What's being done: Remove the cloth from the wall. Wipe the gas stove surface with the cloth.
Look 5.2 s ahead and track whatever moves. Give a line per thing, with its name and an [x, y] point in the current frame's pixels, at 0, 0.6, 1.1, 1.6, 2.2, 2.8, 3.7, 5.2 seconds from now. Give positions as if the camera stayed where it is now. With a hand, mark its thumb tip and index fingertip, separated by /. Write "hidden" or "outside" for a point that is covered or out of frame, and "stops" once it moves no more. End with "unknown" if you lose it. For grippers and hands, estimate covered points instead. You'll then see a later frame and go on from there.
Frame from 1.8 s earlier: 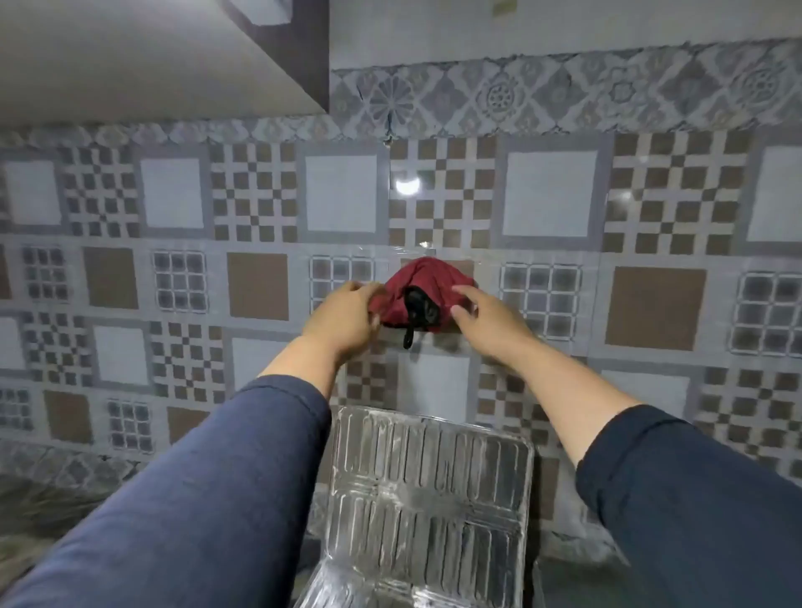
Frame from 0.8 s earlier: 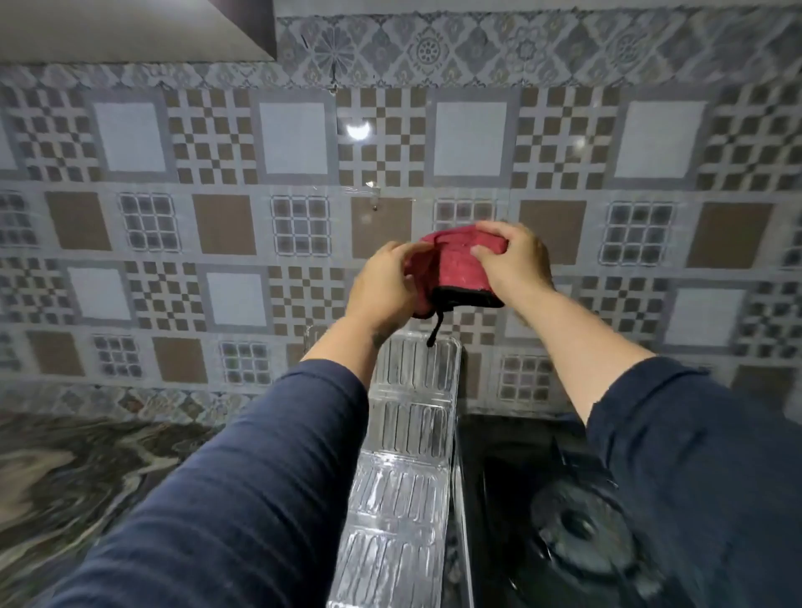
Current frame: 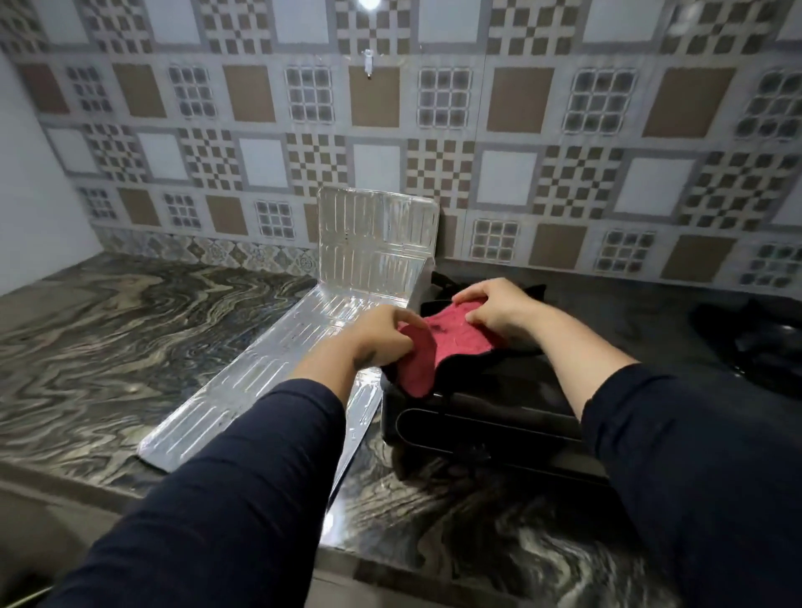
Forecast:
red cloth with black trim: [445, 345] [407, 360] [461, 392] [441, 388] [580, 415] [599, 372] [580, 316] [473, 272]
left hand: [404, 342]/[430, 324] [366, 313]/[365, 303] [394, 333]/[398, 324] [409, 329]/[416, 322] [498, 334]/[505, 329] [506, 295]/[519, 298] [475, 251]/[484, 252] [410, 246]/[417, 244]
right hand: [473, 321]/[450, 303] [380, 339]/[414, 311] [430, 397]/[438, 344] [406, 382]/[426, 338] [551, 396]/[567, 359] [564, 351]/[584, 324] [549, 302]/[563, 283] [449, 277]/[448, 253]

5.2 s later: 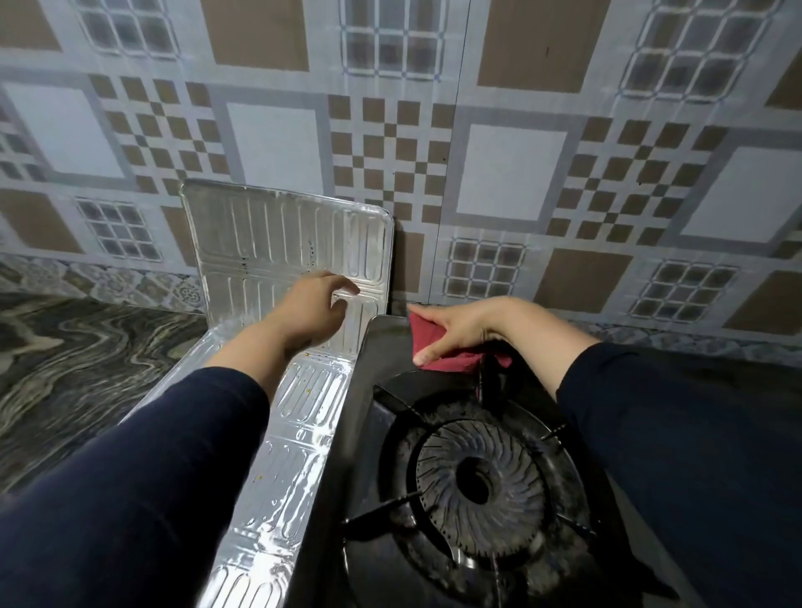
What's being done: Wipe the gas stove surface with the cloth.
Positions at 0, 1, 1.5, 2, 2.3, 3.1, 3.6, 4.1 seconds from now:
red cloth with black trim: [451, 345] [430, 353] [590, 368] [771, 525] outside outside outside outside
left hand: [340, 300]/[356, 291] [351, 303]/[366, 297] [486, 314]/[499, 308] [628, 411]/[649, 402] [764, 523]/[787, 523] outside outside outside
right hand: [411, 362]/[409, 302] [406, 335]/[409, 302] [545, 356]/[559, 323] [713, 480]/[747, 445] outside outside outside outside

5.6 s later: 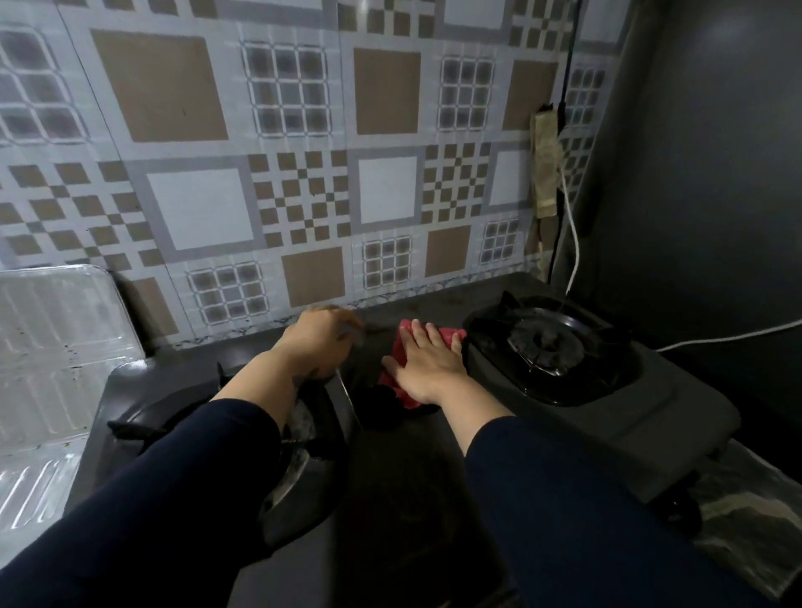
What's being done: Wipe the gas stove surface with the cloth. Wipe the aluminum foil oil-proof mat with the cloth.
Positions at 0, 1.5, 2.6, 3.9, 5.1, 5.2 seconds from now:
red cloth with black trim: [420, 362] [412, 313] [461, 295] [447, 506] outside outside
left hand: [343, 333]/[361, 331] [341, 300]/[352, 285] [384, 292]/[394, 273] [347, 475]/[366, 426] outside outside
right hand: [383, 354]/[405, 322] [379, 308]/[417, 285] [445, 290]/[474, 277] [396, 527]/[405, 444] outside outside

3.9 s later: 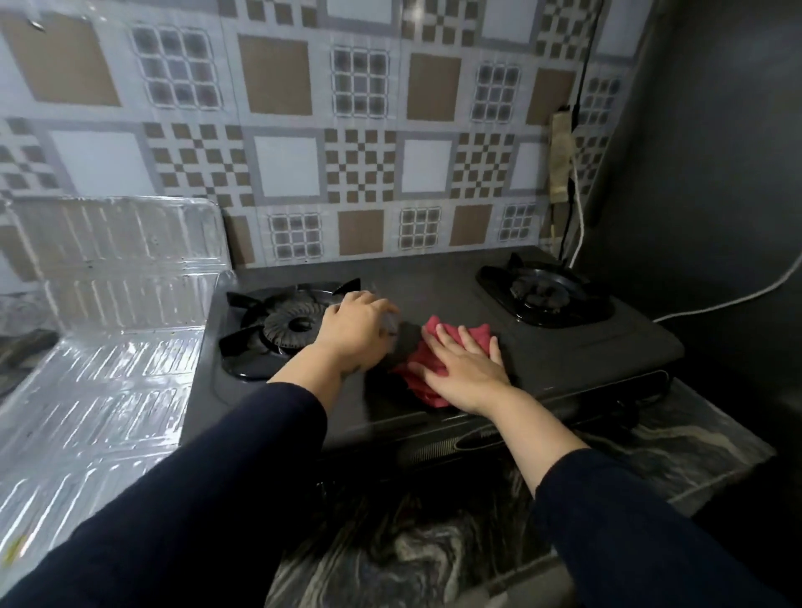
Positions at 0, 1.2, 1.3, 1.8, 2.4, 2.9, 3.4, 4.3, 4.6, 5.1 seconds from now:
red cloth with black trim: [446, 360] [41, 583] outside outside outside outside outside [77, 537] [71, 555] outside
aluminum foil oil-proof mat: [113, 357] [113, 357] [113, 357] [113, 357] [113, 357] [113, 357] [113, 357] [113, 357] [61, 440] [27, 480]
left hand: [383, 328]/[397, 305] outside outside outside outside outside outside outside outside outside
right hand: [411, 362]/[422, 324] outside outside outside outside outside outside [26, 573]/[51, 515] [14, 592]/[42, 532] outside

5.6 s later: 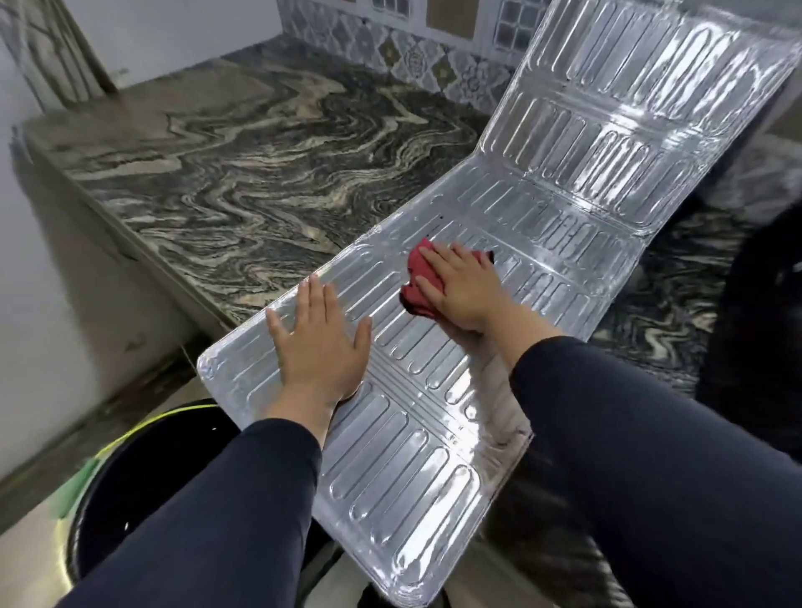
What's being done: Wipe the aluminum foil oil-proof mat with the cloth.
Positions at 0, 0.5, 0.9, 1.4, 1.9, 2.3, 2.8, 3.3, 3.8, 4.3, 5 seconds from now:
red cloth with black trim: [441, 278] [445, 359] [538, 315] [499, 341] [409, 257] [442, 214] [439, 256] [475, 304] [448, 296] [485, 245] [548, 319]
aluminum foil oil-proof mat: [501, 270] [493, 269] [485, 254] [464, 285] [464, 287] [468, 283] [468, 284] [444, 304] [433, 352] [441, 340] [421, 342]
left hand: [362, 314]/[324, 280] [364, 314]/[323, 280] [361, 312]/[319, 276] [372, 272]/[336, 249] [357, 275]/[334, 244] [374, 269]/[333, 243] [375, 271]/[334, 245] [379, 272]/[349, 231] [393, 263]/[376, 232] [407, 264]/[373, 232] [416, 252]/[388, 216]
right hand: [417, 278]/[422, 246] [418, 370]/[417, 328] [512, 310]/[522, 280] [464, 334]/[504, 301] [376, 253]/[397, 221] [416, 205]/[436, 185] [412, 254]/[421, 225] [447, 299]/[462, 268] [423, 288]/[429, 256] [464, 232]/[479, 214] [521, 304]/[549, 278]

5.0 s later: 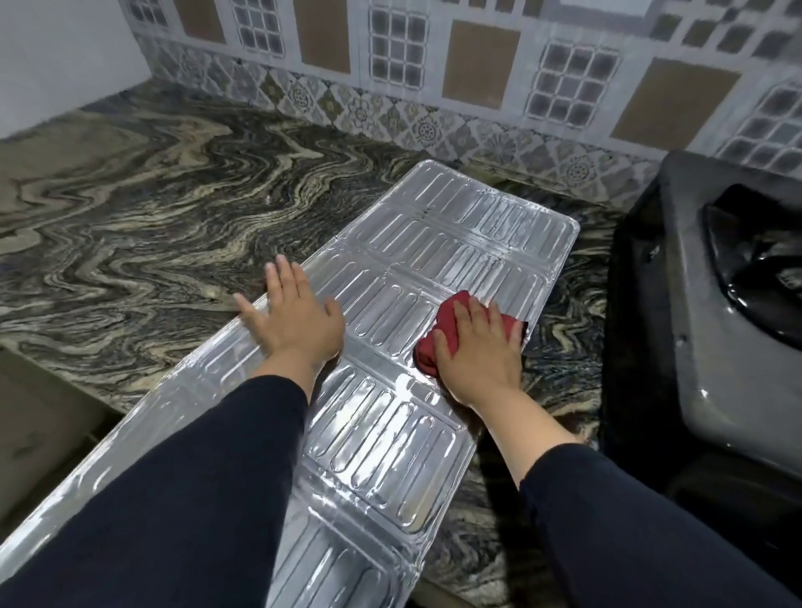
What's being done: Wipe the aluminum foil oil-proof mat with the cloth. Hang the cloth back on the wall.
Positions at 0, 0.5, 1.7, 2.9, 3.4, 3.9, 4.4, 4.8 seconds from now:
red cloth with black trim: [466, 336] [474, 318] [398, 244] [435, 281] [458, 298] [509, 249] outside outside
aluminum foil oil-proof mat: [351, 382] [372, 364] [379, 340] [388, 339] stops
left hand: [326, 294]/[292, 261] [384, 272]/[344, 246] [370, 269]/[342, 240] [389, 243]/[381, 229] [419, 286]/[443, 285] [474, 239]/[501, 230] outside outside
right hand: [438, 327]/[460, 296] [446, 305]/[481, 279] [373, 234]/[385, 212] [453, 248]/[433, 221] [459, 268]/[434, 257] [532, 213]/[513, 207] outside outside

